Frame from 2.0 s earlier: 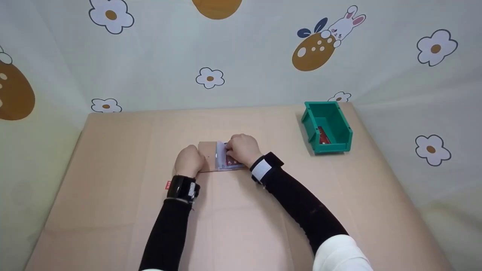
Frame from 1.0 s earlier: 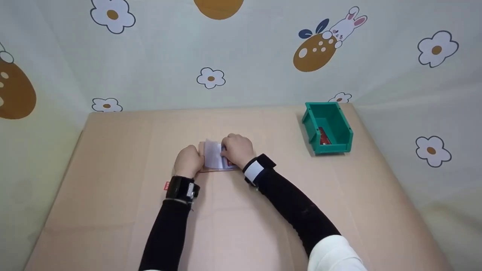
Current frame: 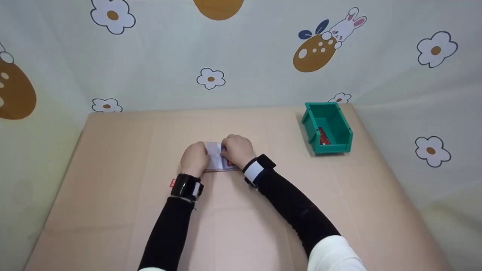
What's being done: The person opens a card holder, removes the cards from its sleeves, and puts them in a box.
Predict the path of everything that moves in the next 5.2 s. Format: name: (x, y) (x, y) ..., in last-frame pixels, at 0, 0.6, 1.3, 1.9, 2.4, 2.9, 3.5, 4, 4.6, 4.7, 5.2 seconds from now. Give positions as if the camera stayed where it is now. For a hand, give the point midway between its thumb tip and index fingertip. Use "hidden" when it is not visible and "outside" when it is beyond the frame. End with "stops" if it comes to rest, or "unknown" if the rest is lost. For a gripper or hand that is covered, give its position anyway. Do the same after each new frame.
red VIP card: (230, 162) (230, 162) (230, 162) (230, 162) (230, 162) (230, 162) (230, 162) (238, 155) (236, 154) (236, 154) (230, 153)
left hand: (202, 156) (200, 158) (200, 158) (201, 159) (201, 158) (204, 157) (221, 160) (221, 161) (220, 160) (219, 160) (214, 161)
right hand: (219, 154) (220, 152) (241, 149) stops

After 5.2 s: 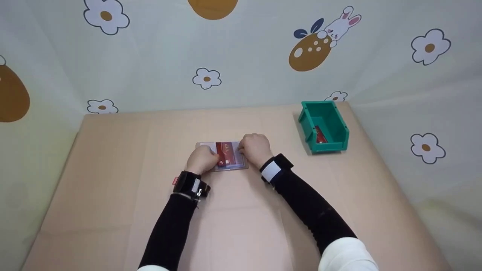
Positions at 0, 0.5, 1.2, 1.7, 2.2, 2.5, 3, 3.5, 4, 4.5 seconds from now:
red VIP card: (225, 153) (217, 153) (216, 149) (219, 144) (220, 144) (224, 144) (228, 143) (238, 137) (279, 124) (319, 121)
left hand: (211, 161) (203, 159) (202, 156) (205, 153) (206, 153) (209, 154) (214, 152) (213, 151) (195, 158) (195, 161)
right hand: (236, 152) (236, 152) (236, 152) (235, 151) (236, 143) (234, 145) (232, 147) (242, 141) (282, 127) (323, 122)

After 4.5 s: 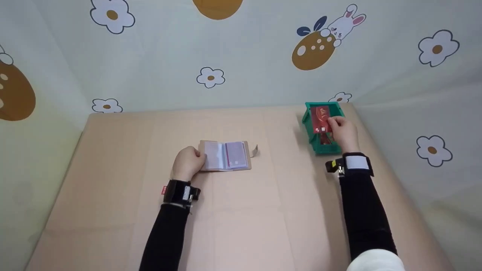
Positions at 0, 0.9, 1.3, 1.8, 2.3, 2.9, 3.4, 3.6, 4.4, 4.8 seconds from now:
red VIP card: (322, 120) (325, 132) stops
right hand: (326, 121) (333, 123) (314, 121) (273, 133) (249, 142) (238, 148) (239, 149) (239, 148) (229, 153) (228, 151)

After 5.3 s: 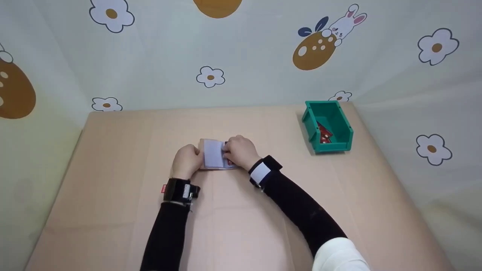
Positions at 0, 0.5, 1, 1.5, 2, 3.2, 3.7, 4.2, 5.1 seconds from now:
red VIP card: (230, 160) (230, 160) (230, 160) (230, 160) (230, 160) (230, 160) (230, 160) (239, 154) (239, 156)
left hand: (197, 157) (202, 154) (203, 159) (203, 159) (203, 159) (204, 158) (219, 160) stops
right hand: (221, 157) (220, 157) (221, 157) (237, 142) (240, 144) (238, 147) stops

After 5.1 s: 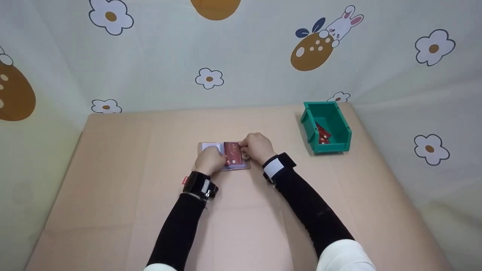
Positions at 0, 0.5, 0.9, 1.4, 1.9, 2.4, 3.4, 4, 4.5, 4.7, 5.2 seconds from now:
red VIP card: (233, 154) (229, 153) (226, 153) (223, 153) (220, 146) (223, 141) (228, 143) (231, 142) (253, 135) (267, 131) (311, 120)
left hand: (219, 161) (216, 162) (213, 162) (210, 160) (206, 155) (210, 152) (215, 153) (218, 153) (198, 157) (197, 161) (196, 163)
right hand: (237, 149) (236, 149) (237, 149) (237, 150) (237, 149) (240, 147) (233, 149) (237, 148) (258, 139) (271, 135) (314, 123)

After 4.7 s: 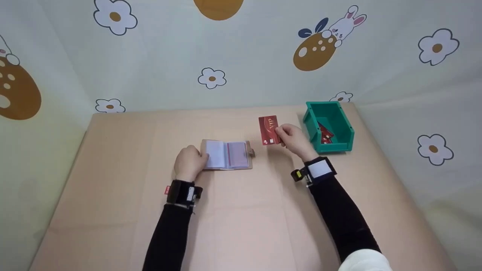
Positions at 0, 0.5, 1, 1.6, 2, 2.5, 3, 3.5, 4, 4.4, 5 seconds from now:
red VIP card: (270, 130) (313, 119) (330, 121) (326, 135) stops
right hand: (274, 134) (317, 123) (336, 124) (333, 126) (313, 122) (268, 137) (245, 147) (240, 152) (240, 153) (240, 153) (235, 157)

